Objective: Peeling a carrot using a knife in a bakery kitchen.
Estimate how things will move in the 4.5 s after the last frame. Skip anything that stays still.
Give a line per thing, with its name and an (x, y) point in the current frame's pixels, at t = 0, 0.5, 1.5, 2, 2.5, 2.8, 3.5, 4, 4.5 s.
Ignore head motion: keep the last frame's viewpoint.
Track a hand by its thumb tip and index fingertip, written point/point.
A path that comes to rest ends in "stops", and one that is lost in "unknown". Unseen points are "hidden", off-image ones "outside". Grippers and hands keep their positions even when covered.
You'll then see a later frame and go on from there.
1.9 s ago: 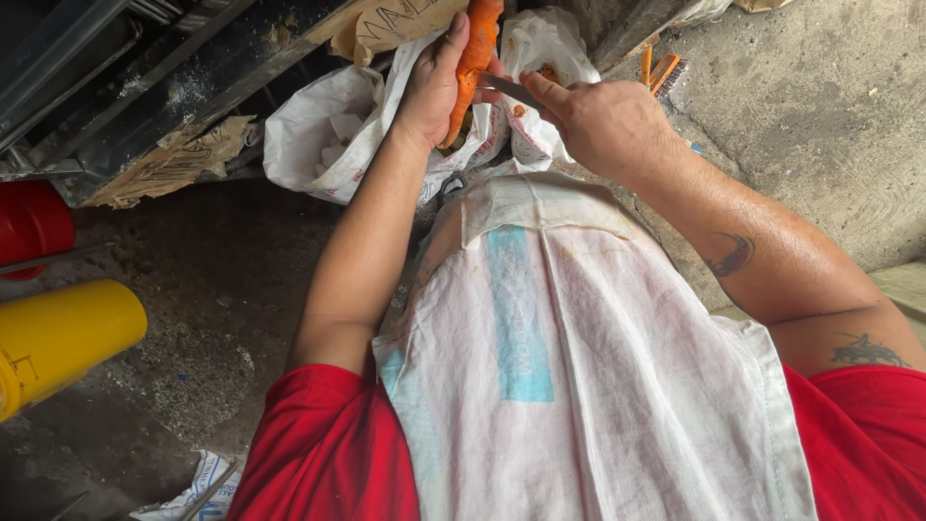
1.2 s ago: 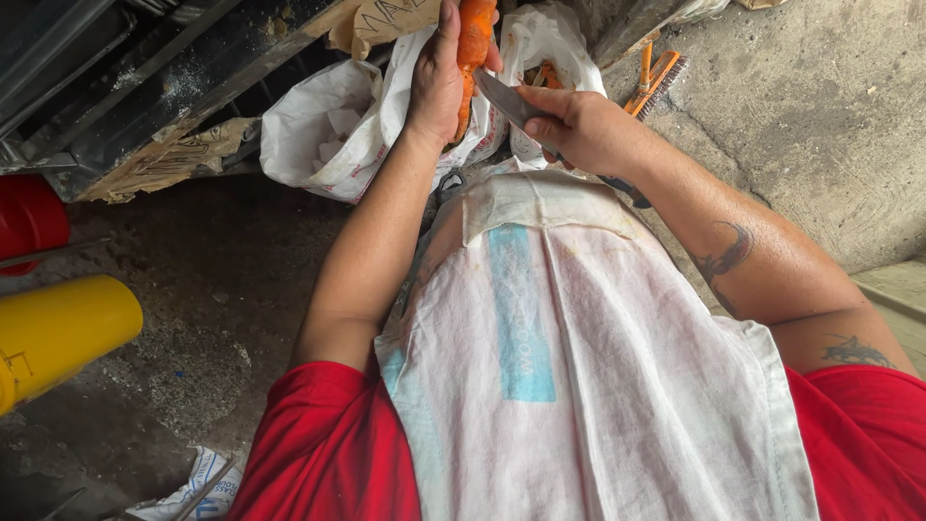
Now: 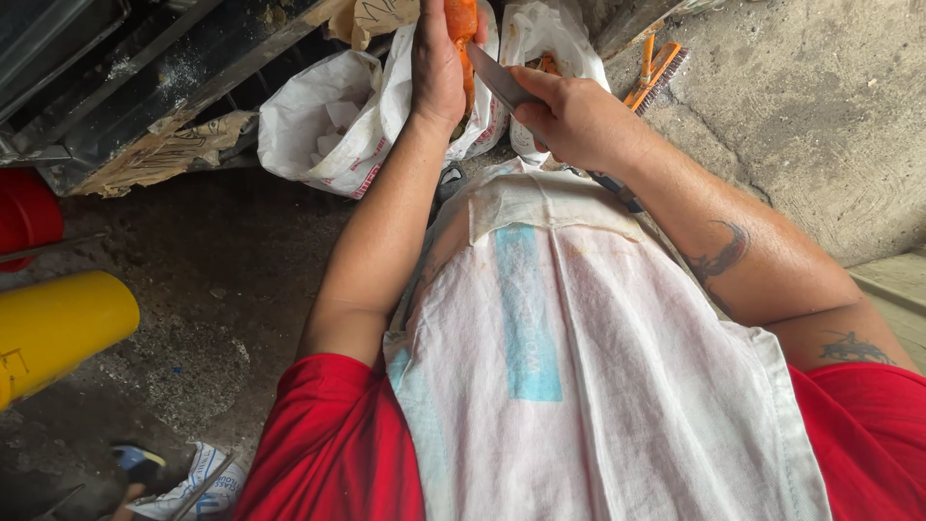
orange carrot: (463, 32) (463, 31) (493, 57) (498, 42) (490, 35) (484, 33) (484, 51) (479, 55) (471, 51)
knife with blue handle: (538, 116) (550, 124) (615, 87) (578, 93) (567, 111) (562, 121) (566, 120) (562, 125) (575, 126)
left hand: outside/(470, 26) outside/(473, 22) (471, 55)/(505, 27) (482, 30)/(505, 26) (476, 23)/(510, 15) (469, 24)/outside (461, 30)/(508, 25) (464, 41)/(501, 35) (456, 40)/(485, 15)
right hand: (522, 111)/(513, 64) (530, 119)/(523, 72) (602, 91)/(553, 47) (568, 92)/(554, 53) (548, 101)/(532, 71) (543, 96)/(518, 89) (545, 111)/(530, 76) (538, 118)/(518, 85) (560, 103)/(537, 87)

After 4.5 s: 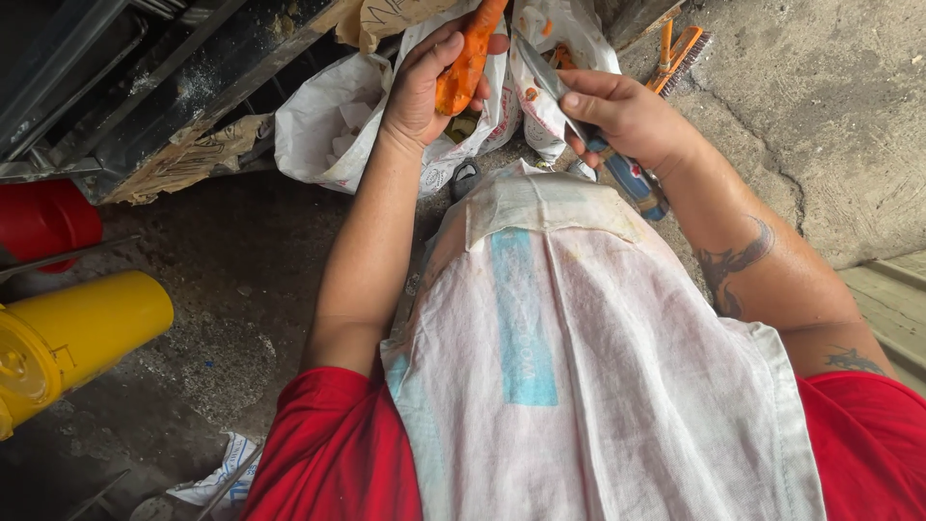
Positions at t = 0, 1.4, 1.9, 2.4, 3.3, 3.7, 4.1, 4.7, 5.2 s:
orange carrot: (473, 51) (497, 119) (497, 120) (465, 87) (492, 40) stops
knife with blue handle: (580, 123) (546, 100) (553, 92) (572, 95) (524, 96) (524, 97) (527, 92) (539, 86) (543, 87)
left hand: (457, 41)/(486, 13) (508, 111)/(525, 99) (521, 128)/(525, 100) (455, 63)/(469, 41) (476, 6)/(483, 2) (477, 13)/outside (477, 20)/(471, 3) (471, 14)/outside (476, 15)/outside
right hand: (564, 101)/(541, 85) (546, 111)/(523, 78) (536, 73)/(531, 84) (564, 86)/(553, 93) (526, 115)/(529, 76) (525, 115)/(526, 78) (526, 112)/(533, 74) (530, 104)/(541, 74) (534, 105)/(539, 75)

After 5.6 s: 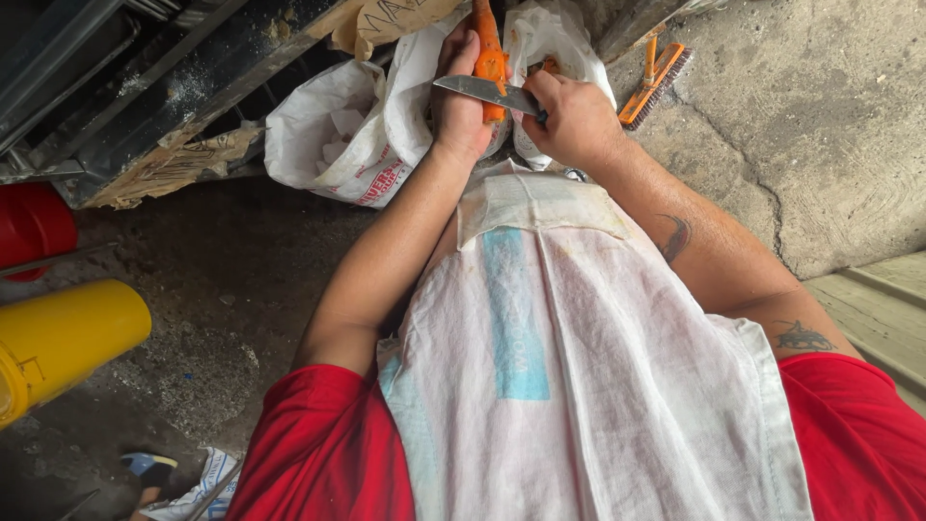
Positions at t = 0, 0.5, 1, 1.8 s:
knife with blue handle: (534, 104) (557, 81) (549, 83) (515, 125)
left hand: (468, 40)/(478, 20) (478, 47)/(492, 34) (491, 52)/(499, 35) (466, 47)/(484, 36)
right hand: (526, 118)/(537, 92) (525, 88)/(532, 78) (522, 94)/(527, 94) (489, 156)/(518, 107)

